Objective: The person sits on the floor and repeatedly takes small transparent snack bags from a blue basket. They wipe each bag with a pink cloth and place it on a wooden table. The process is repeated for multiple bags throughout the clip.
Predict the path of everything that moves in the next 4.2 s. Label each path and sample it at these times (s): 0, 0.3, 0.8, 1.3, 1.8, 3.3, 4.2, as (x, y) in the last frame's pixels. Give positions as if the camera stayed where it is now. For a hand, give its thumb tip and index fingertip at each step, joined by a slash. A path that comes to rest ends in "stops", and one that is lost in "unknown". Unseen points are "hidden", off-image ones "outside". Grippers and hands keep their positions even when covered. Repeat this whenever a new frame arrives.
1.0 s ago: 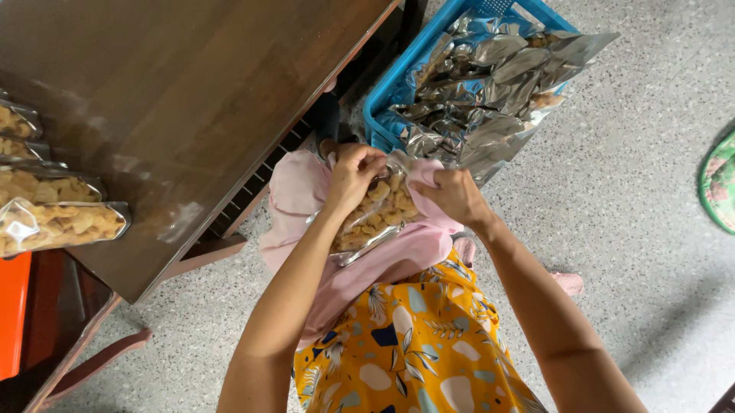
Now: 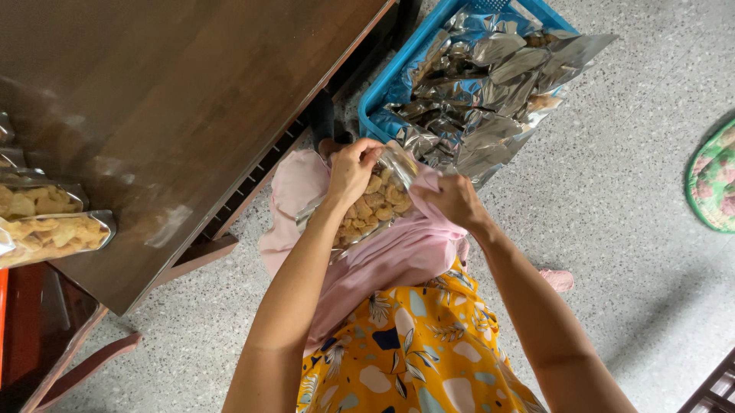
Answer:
clear snack bag of chips: (370, 204) (373, 204) (370, 204) (373, 202) (376, 204) (91, 269) (124, 255)
pink cloth: (385, 252) (388, 245) (388, 246) (385, 251) (385, 253) (362, 257) (362, 257)
left hand: (382, 150)/(381, 145) (407, 154)/(388, 145) (405, 161)/(380, 131) (386, 155)/(384, 139) (389, 147)/(388, 145) (45, 294)/(43, 289) (384, 198)/(382, 188)
right hand: (418, 189)/(427, 194) (489, 185)/(481, 190) (429, 184)/(432, 166) (405, 163)/(411, 156) (400, 160)/(396, 154) (424, 176)/(437, 181) (503, 100)/(495, 105)

